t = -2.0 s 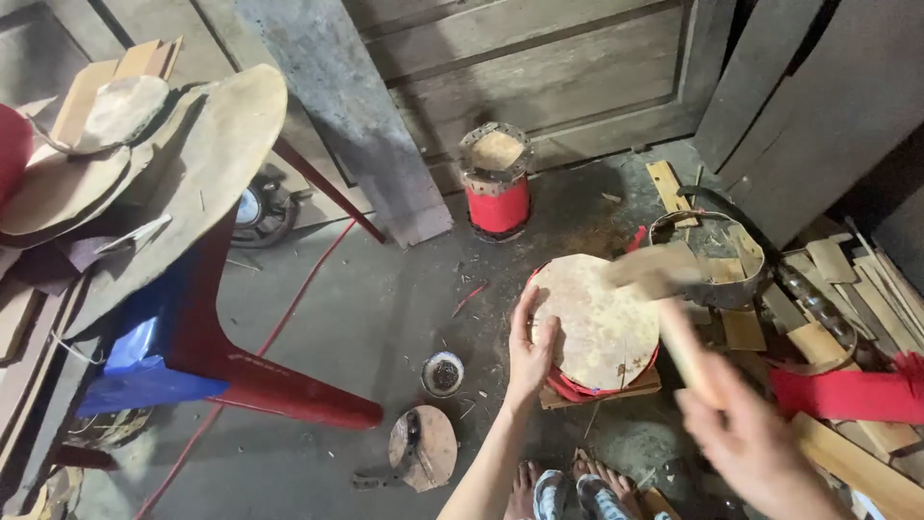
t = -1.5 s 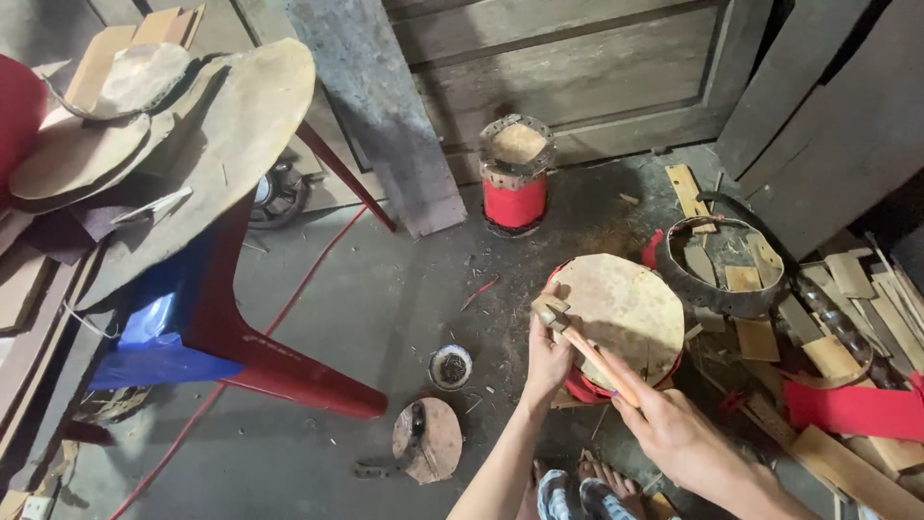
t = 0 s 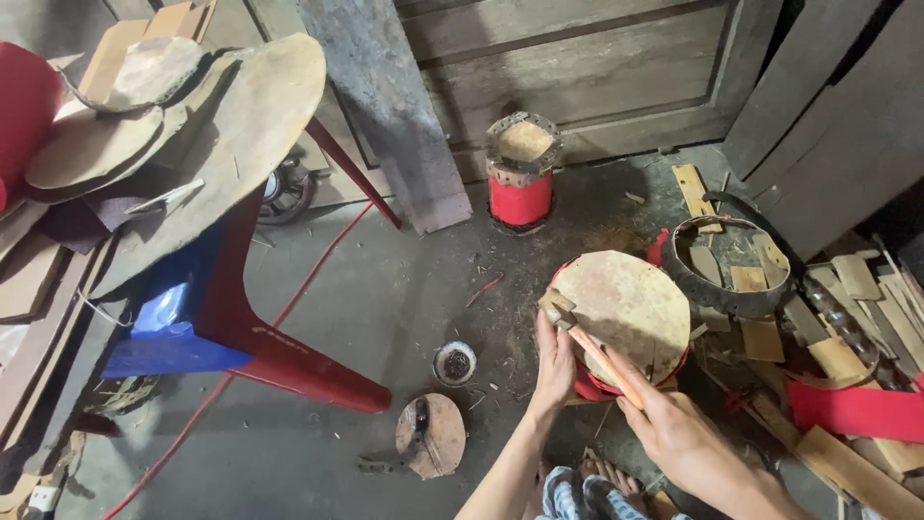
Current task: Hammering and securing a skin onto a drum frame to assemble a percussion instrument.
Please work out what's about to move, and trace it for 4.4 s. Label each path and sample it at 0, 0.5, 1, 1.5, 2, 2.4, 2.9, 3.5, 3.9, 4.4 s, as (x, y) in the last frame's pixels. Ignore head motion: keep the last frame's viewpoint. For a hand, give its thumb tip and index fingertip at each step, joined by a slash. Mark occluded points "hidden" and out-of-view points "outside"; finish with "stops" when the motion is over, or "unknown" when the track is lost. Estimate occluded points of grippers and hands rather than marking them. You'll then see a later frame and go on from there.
wooden-handled hammer: (591, 347) (592, 346) (594, 349) (819, 392) (783, 426) (769, 432) (769, 410) (781, 427) stops
left hand: (559, 327)/(548, 299) (560, 324)/(551, 296) (561, 328)/(548, 298) (571, 325)/(553, 290) (572, 324)/(552, 291) (571, 323)/(553, 289) (568, 321)/(553, 287) (573, 318)/(556, 285) (572, 307)/(564, 288) (563, 314)/(560, 310)
right hand: (624, 406)/(607, 348) (622, 409)/(609, 348) (622, 408)/(613, 351) (799, 445)/(835, 410) (769, 467)/(800, 440) (764, 466)/(777, 453) (761, 432)/(782, 405) (682, 299)/(686, 288) (686, 296)/(689, 291) (682, 298)/(684, 298)

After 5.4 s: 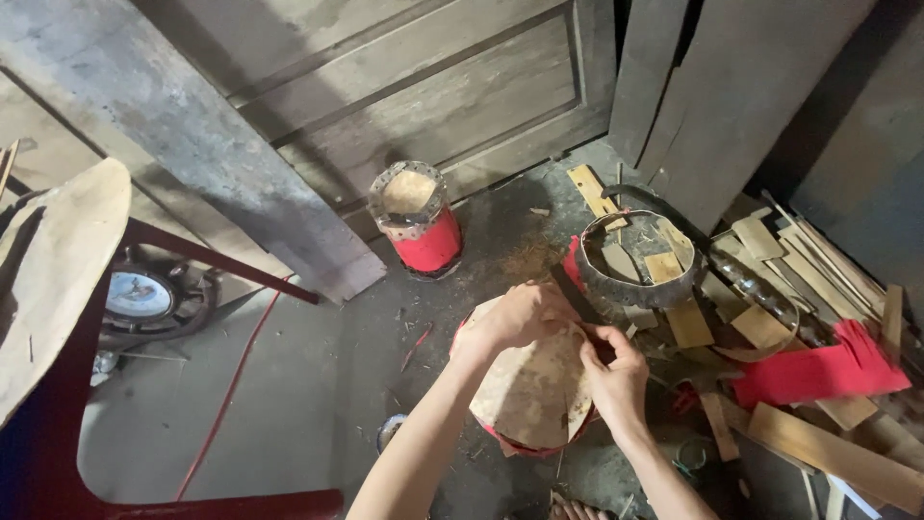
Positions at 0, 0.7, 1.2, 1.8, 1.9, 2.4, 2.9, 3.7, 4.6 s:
right hand: (584, 346)/(582, 333) (578, 338)/(582, 330) (579, 337)/(582, 326) (571, 335)/(578, 333) (569, 334)/(575, 334) (571, 334)/(578, 332) (584, 334)/(591, 330) (586, 336)/(592, 332) (664, 396)/(662, 394)

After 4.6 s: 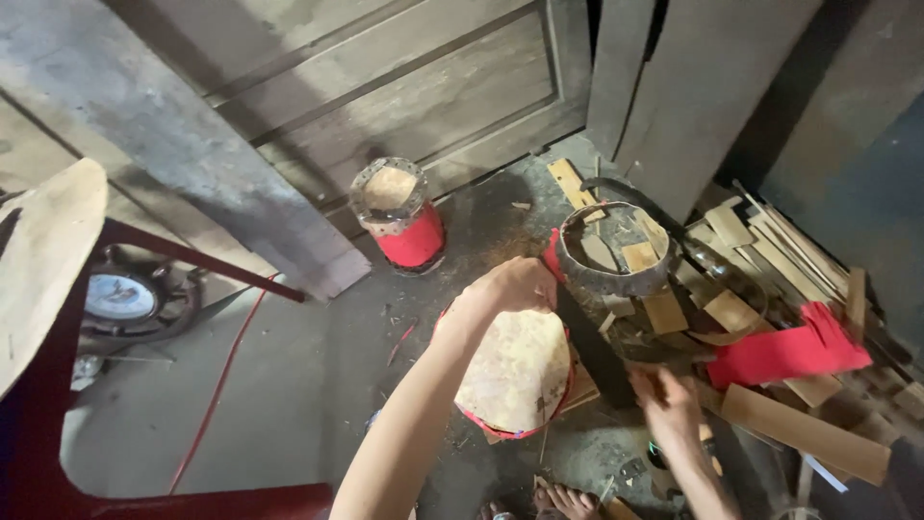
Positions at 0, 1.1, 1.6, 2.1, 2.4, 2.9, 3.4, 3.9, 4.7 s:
wide red drum with hide top: (505, 364) (501, 358) (497, 359) (497, 361) (501, 359) (504, 359) (478, 370) (499, 362) (509, 362)
left hand: (545, 309)/(553, 308) (436, 347)/(436, 330) (422, 349)/(434, 331) (422, 351)/(435, 331) (424, 346)/(440, 364) (436, 341)/(447, 312) (406, 400)/(394, 378) (444, 402)/(418, 381) (490, 306)/(495, 288)
right hand: (636, 377)/(635, 376) (556, 324)/(554, 309) (552, 325)/(550, 310) (552, 326)/(550, 311) (556, 325)/(556, 308) (555, 320)/(554, 306) (493, 304)/(480, 292) (501, 299)/(488, 292) (507, 306)/(501, 294)

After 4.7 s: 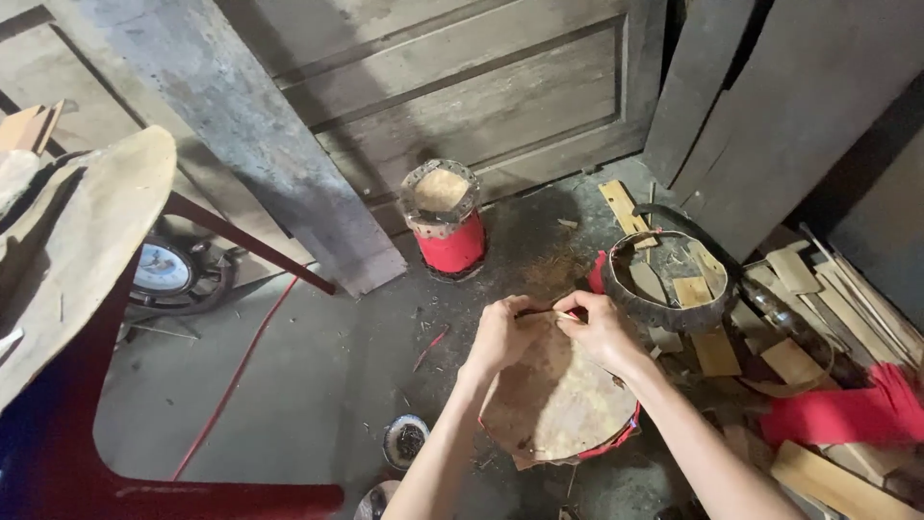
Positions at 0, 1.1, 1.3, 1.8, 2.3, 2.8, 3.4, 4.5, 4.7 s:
left hand: (545, 326)/(551, 307) (543, 317)/(544, 312) (537, 316)/(545, 309) (516, 306)/(533, 301) (550, 320)/(548, 312) (538, 322)/(543, 313) stops
right hand: (559, 327)/(552, 314) (558, 333)/(560, 335) (564, 333)/(558, 333) (564, 338)/(560, 337) (563, 326)/(554, 313) (555, 322)/(553, 320) (556, 318)/(553, 315) (611, 296)/(617, 285) (756, 376)/(768, 383)

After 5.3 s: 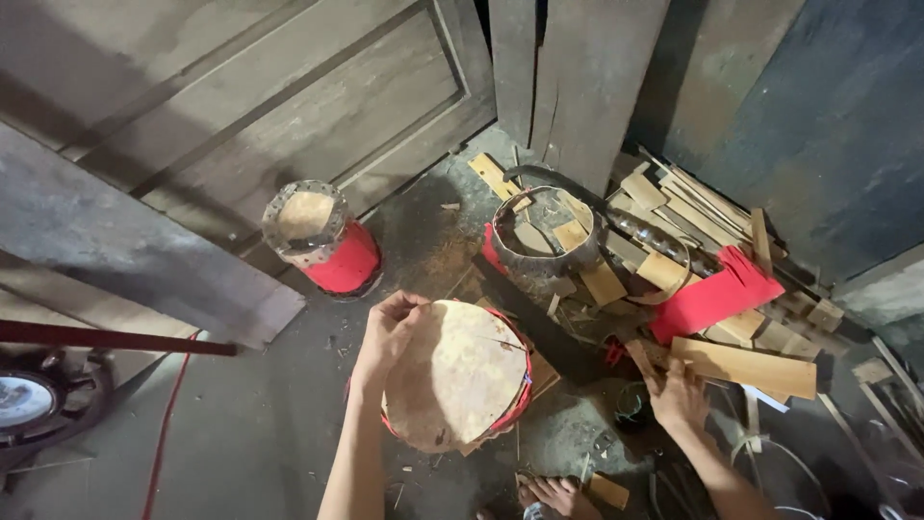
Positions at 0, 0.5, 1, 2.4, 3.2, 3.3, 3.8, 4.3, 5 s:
wooden-handled hammer: (647, 373) (676, 349) (679, 350) (680, 351) (680, 351) (680, 351) (680, 351) (680, 351) hidden
red-handled scissors: (612, 351) (612, 351) (612, 351) (613, 351) (604, 336) (608, 322) (593, 333) (593, 333) hidden
left hand: (423, 305)/(427, 308) (425, 307)/(427, 309) (425, 314)/(427, 309) (427, 309)/(430, 306) (429, 310)/(430, 308) (427, 310)/(430, 307) (428, 309)/(430, 304) (423, 303)/(426, 306) (349, 448)/(348, 433)
right hand: (650, 377)/(672, 367) (675, 363)/(684, 357) (678, 360)/(709, 344) (616, 317)/(628, 317) (620, 342)/(621, 331) (624, 336)/(629, 323) (582, 281)/(576, 277) (441, 333)/(436, 303) (446, 321)/(445, 302)

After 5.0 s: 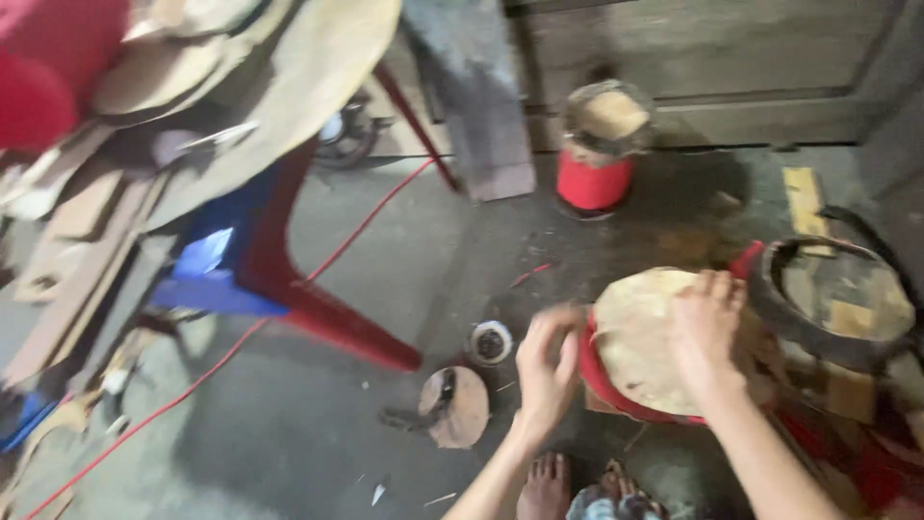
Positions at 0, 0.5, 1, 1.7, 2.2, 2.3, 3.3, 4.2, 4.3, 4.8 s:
left hand: (572, 334)/(583, 323) (480, 352)/(486, 341) (490, 342)/(493, 335) (491, 339)/(497, 344) (489, 343)/(490, 346) (489, 343)/(495, 343) (473, 335)/(468, 341) (488, 343)/(485, 332) (489, 341)/(487, 327) (483, 335)/(483, 334)
right hand: (691, 301)/(701, 285) (696, 312)/(707, 287) (694, 315)/(702, 284) (693, 315)/(703, 283) stops

